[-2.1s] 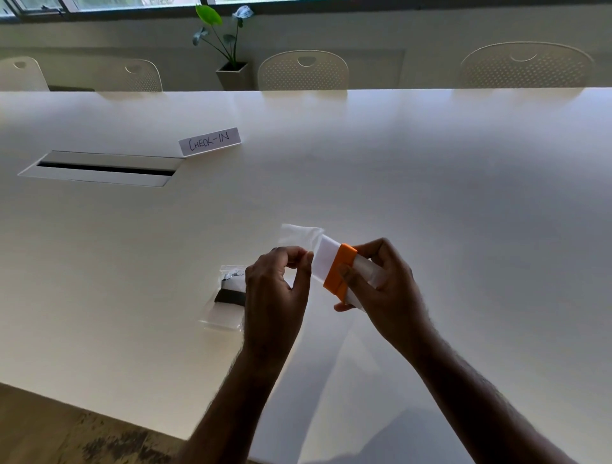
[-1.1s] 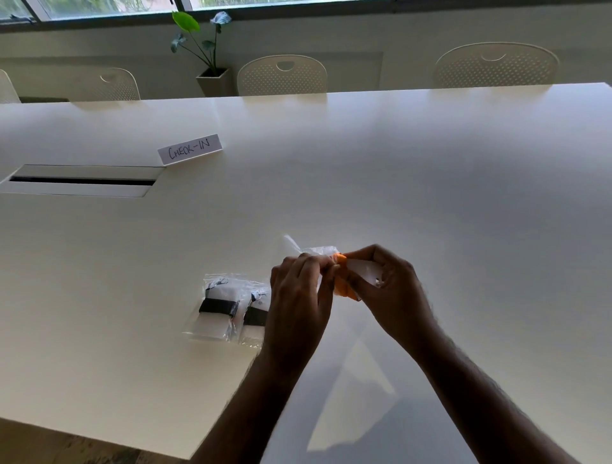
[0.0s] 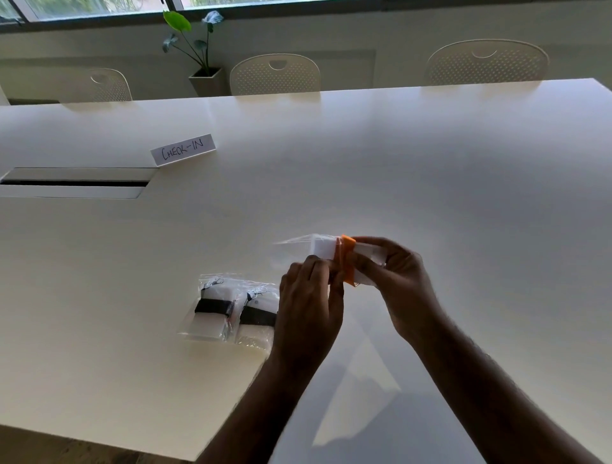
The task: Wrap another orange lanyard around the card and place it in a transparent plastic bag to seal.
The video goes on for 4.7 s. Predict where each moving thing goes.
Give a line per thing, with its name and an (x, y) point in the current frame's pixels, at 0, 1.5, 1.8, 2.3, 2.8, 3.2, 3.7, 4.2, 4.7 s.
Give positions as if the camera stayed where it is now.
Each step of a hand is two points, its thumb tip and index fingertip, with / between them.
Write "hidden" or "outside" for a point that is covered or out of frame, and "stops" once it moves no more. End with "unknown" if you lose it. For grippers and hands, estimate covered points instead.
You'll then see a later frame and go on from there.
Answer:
white card wrapped in orange lanyard: (346, 259) (342, 262) (342, 260) (342, 259) (336, 269) (338, 262) (334, 263) (344, 249) (347, 247)
transparent plastic bag: (304, 253) (306, 255) (306, 254) (315, 258) (305, 257) (314, 253) (316, 256) (325, 236) (335, 239)
left hand: (336, 276)/(332, 274) (338, 277)/(338, 277) (338, 275)/(336, 275) (347, 277)/(344, 275) (337, 272)/(337, 270) (346, 275)/(343, 277) (352, 271)/(347, 271) (323, 257)/(281, 248) (343, 271)/(341, 258)
right hand: (352, 257)/(349, 245) (345, 268)/(343, 260) (347, 270)/(347, 260) (347, 263)/(344, 253) (349, 270)/(339, 262) (357, 263)/(346, 248) (351, 271)/(347, 256) (365, 258)/(361, 250) (364, 261)/(364, 253)

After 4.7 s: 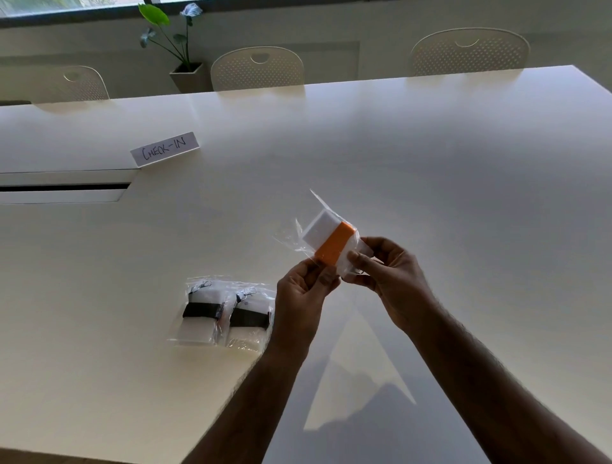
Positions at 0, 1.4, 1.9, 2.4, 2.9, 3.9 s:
white card wrapped in orange lanyard: (336, 244) (340, 258) (344, 286) (339, 296) (333, 299) (338, 300)
transparent plastic bag: (323, 236) (340, 259) (344, 282) (339, 292) stops
left hand: (332, 268)/(330, 255) (348, 284)/(313, 249) (337, 278)/(330, 273) (319, 264)/(321, 266) (314, 263)/(316, 263) (308, 264)/(314, 270)
right hand: (353, 257)/(353, 248) (360, 251)/(369, 258) (365, 257)/(372, 267) (361, 258)/(360, 266) (359, 261)/(359, 268) (353, 262)/(352, 269)

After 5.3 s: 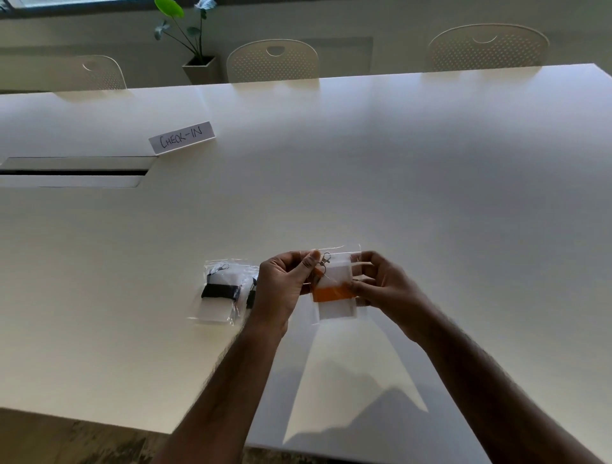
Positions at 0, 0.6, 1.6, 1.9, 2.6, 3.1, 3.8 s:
white card wrapped in orange lanyard: (334, 291) (284, 299) (260, 295) (259, 293) (244, 252) (236, 170) (248, 139)
transparent plastic bag: (336, 285) (287, 295) (262, 294) (261, 291) (245, 249) (236, 167) (248, 136)
bagged card with black lanyard: (220, 292) (226, 289) (223, 290) (216, 287) (199, 245) (200, 162) (221, 134)
left hand: (313, 254)/(314, 253) (232, 269)/(223, 264) (221, 285)/(203, 268) (216, 283)/(206, 266) (203, 242)/(197, 228) (204, 164)/(198, 155) (224, 136)/(220, 134)
right hand: (344, 282)/(345, 264) (293, 294)/(303, 277) (264, 290)/(281, 278) (261, 290)/(282, 276) (242, 242)/(267, 219) (233, 164)/(255, 154) (244, 134)/(264, 128)

